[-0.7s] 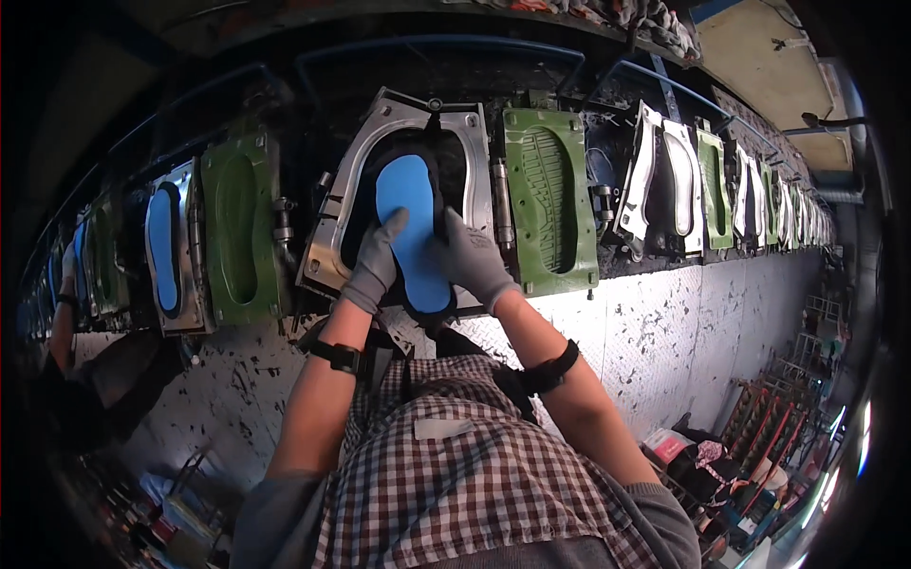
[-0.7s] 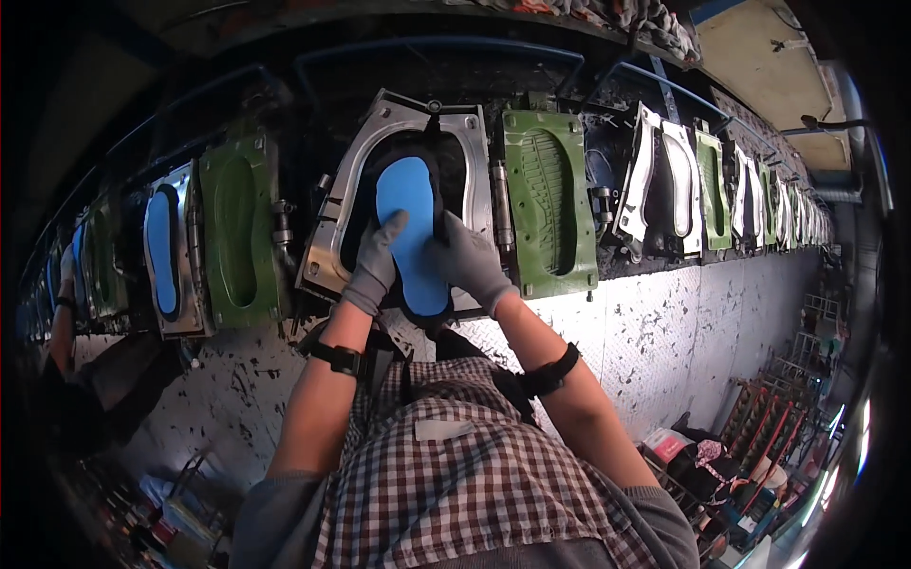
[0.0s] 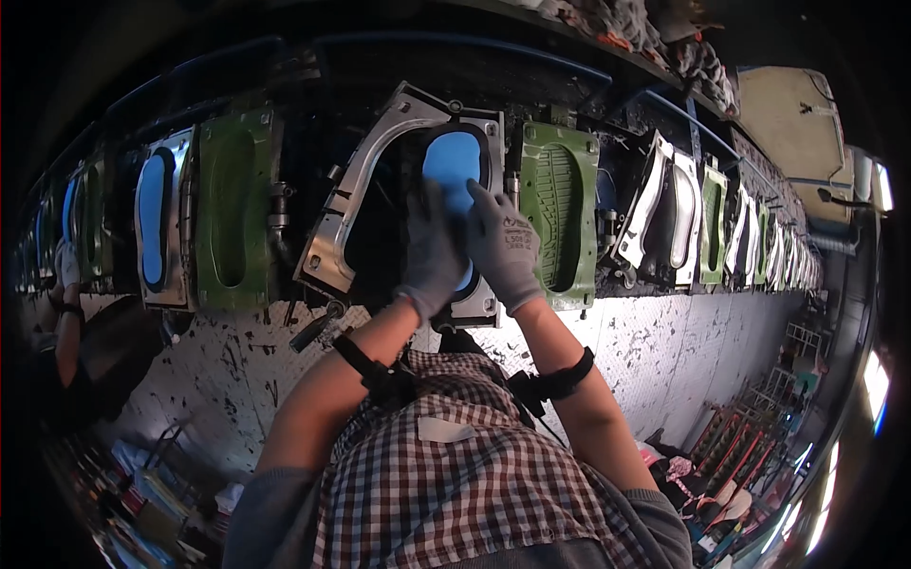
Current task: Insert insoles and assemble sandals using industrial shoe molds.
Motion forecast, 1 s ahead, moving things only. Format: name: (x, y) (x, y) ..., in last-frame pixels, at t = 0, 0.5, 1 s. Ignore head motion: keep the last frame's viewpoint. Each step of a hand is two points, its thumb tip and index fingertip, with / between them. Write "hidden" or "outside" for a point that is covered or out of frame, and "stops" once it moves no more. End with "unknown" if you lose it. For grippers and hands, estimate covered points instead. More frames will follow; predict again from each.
hinged silver mold frame half: (354, 178) (336, 191) (399, 227)
left hand: (458, 224)/(432, 179) (324, 334)/(328, 301) (442, 355)/(455, 342)
right hand: (462, 215)/(463, 193) (409, 185)/(394, 181) (435, 230)/(424, 194)

